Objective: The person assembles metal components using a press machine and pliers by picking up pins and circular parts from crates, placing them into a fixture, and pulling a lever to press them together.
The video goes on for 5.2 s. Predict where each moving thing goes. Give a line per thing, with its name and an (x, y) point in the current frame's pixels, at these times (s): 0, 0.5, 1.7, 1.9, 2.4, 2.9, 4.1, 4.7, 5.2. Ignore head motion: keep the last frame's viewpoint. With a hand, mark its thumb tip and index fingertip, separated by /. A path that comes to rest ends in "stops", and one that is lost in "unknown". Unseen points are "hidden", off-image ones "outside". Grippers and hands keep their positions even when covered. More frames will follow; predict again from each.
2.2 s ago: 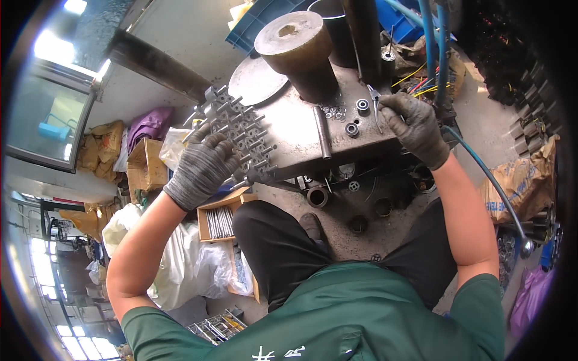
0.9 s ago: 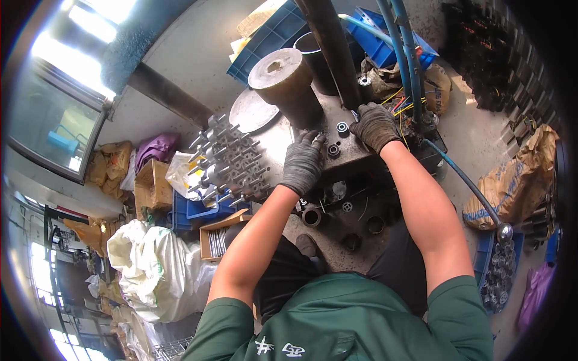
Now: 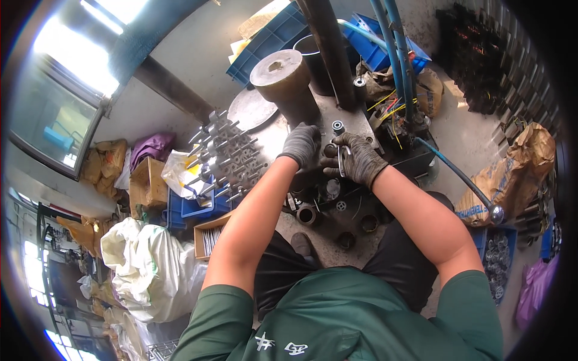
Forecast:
silver snap ring pliers: (341, 159) (334, 196) (339, 185) (335, 180) (327, 150) (328, 159) (336, 153) (325, 175) (330, 171)
bunch of small metal snap rings: hidden hidden hidden (328, 195) (305, 174) hidden hidden (296, 190) (295, 188)
left hand: (317, 142)/(317, 140) (318, 149)/(318, 149) (320, 184)/(327, 180) (320, 184)/(327, 181) (295, 159)/(309, 153) (304, 170)/(314, 168) (305, 172)/(309, 170) (300, 174)/(304, 175) (296, 171)/(302, 171)
right hand: (337, 139)/(332, 142) (344, 182)/(342, 182) (336, 193)/(323, 175) (338, 180)/(320, 166) (325, 154)/(316, 153) (331, 143)/(322, 157) (332, 180)/(328, 141) (349, 178)/(322, 163) (339, 184)/(324, 162)

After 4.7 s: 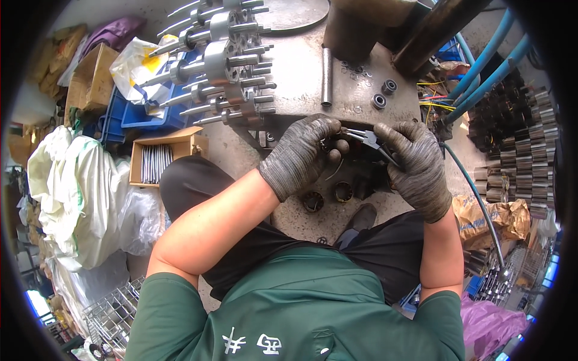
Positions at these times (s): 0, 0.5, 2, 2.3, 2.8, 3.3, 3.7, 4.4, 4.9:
silver snap ring pliers: (374, 143) (373, 137) (293, 130) (314, 130) (359, 131) (360, 133) (334, 129) (306, 128) (301, 131)
bunch of small metal snap rings: (323, 143) (321, 139) hidden hidden (312, 129) hidden hidden hidden hidden
left hand: (336, 122)/(338, 125) (330, 115)/(336, 118) (353, 113)/(357, 112) (330, 97)/(334, 101) (317, 105)/(324, 106) (322, 108)/(326, 113) (338, 148)/(347, 146) (334, 146)/(347, 150) (338, 139)/(349, 147)
right hand: (397, 160)/(380, 128) (375, 158)/(371, 123) (305, 157)/(297, 139) (320, 159)/(306, 139) (380, 156)/(365, 115) (380, 151)/(364, 119) (333, 160)/(326, 119) (306, 157)/(296, 117) (303, 161)/(290, 131)

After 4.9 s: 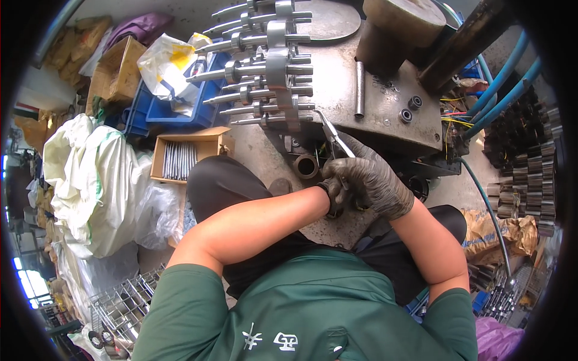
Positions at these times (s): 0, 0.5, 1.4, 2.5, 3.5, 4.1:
silver snap ring pliers: (337, 140) (406, 134) (403, 140) (386, 144) (344, 124) (350, 130)
bunch of small metal snap rings: hidden hidden (365, 169) (346, 141) hidden hidden
left hand: (365, 149)/(374, 157) (375, 148)/(374, 146) (374, 151)/(379, 148) (350, 123)/(352, 126) (348, 134)/(372, 142) (363, 145)/(373, 149)
right hand: (338, 168)/(324, 139) (385, 154)/(391, 139) (387, 156)/(389, 143) (406, 160)/(393, 130) (340, 149)/(334, 115) (350, 156)/(333, 130)

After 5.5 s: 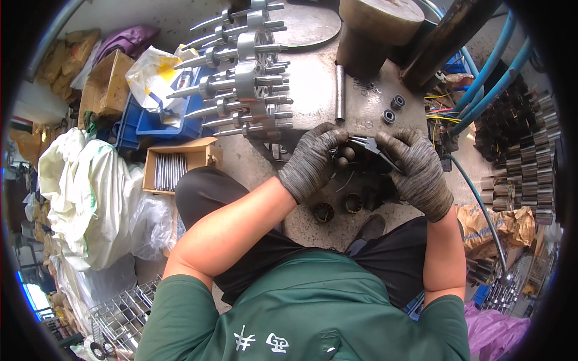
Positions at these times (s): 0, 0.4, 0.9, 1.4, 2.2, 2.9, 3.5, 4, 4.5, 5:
silver snap ring pliers: (375, 148) (368, 134) (325, 118) (325, 118) (376, 151) (387, 136) (390, 140) (386, 143) (383, 134) (364, 149)
bunch of small metal snap rings: hidden (339, 156) hidden hidden (347, 161) (351, 164) hidden hidden hidden hidden
left hand: (342, 131)/(342, 134) (341, 143)/(348, 133) (352, 134)/(363, 149) (345, 132)/(367, 150) (330, 131)/(355, 138) (352, 146)/(360, 148) (352, 146)/(357, 146) (347, 149)/(351, 149) (338, 131)/(342, 134) (330, 127)/(334, 131)
right hand: (399, 166)/(381, 136) (372, 155)/(366, 121) (321, 149)/(318, 101) (319, 145)/(314, 98) (365, 163)/(369, 151) (369, 151)/(373, 142) (367, 152)/(373, 146) (367, 156)/(371, 147) (377, 171)/(380, 129) (385, 171)/(370, 137)

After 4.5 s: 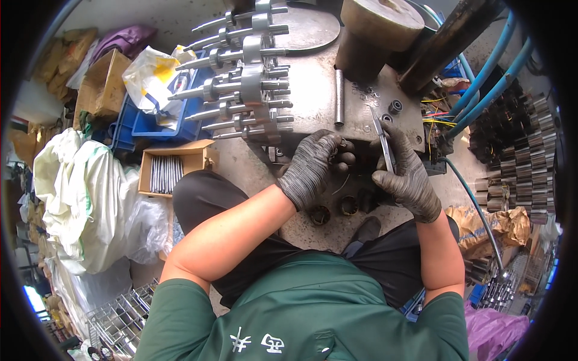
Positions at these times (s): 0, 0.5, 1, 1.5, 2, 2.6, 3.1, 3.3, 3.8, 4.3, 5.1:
silver snap ring pliers: (382, 138) (363, 152) (365, 137) (321, 92) (316, 90) (365, 113) (380, 141) (379, 145) (390, 143) (395, 142) (378, 134)
bunch of small metal snap rings: hidden hidden (329, 154) (345, 174) hidden hidden hidden hidden hidden hidden (339, 165)
left hand: (337, 135)/(341, 138) (329, 131)/(333, 135) (330, 134)/(338, 133) (353, 163)/(358, 159) (355, 162)/(361, 161) (347, 151)/(349, 149) (353, 153)/(354, 150) (354, 157)/(355, 152) (359, 161)/(362, 155) (357, 157)/(364, 155) (346, 141)/(346, 144)
right hand: (376, 174)/(379, 134) (383, 175)/(369, 141) (376, 158)/(365, 123) (317, 117)/(316, 82) (306, 117)/(307, 74) (348, 137)/(352, 111) (362, 160)/(366, 145) (361, 162)/(366, 146) (369, 163)/(374, 148) (371, 160)/(376, 147) (371, 160)/(376, 125)

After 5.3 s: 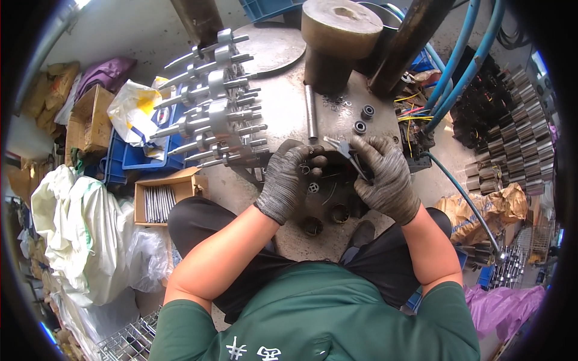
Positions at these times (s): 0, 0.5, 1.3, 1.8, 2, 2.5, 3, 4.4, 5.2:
silver snap ring pliers: (349, 154) (338, 161) (309, 135) (282, 125) (280, 125) (278, 127) (351, 134) (347, 141) (337, 159)
bunch of small metal snap rings: (304, 169) (303, 168) (312, 188) (321, 196) (323, 197) hidden hidden (314, 174) (300, 168)
left hand: (305, 146)/(305, 147) (304, 148)/(304, 151) (318, 176)/(320, 168) (334, 204)/(332, 188) (337, 201)/(337, 185) (332, 198)/(333, 186) (323, 164)/(328, 160) (317, 152)/(322, 152) (303, 148)/(305, 148)
right hand: (364, 176)/(355, 138) (358, 178)/(343, 147) (317, 157)/(305, 127) (289, 147)/(279, 120) (286, 147)/(277, 116) (281, 148)/(264, 133) (343, 158)/(341, 141) (347, 176)/(342, 142) (366, 177)/(341, 150)

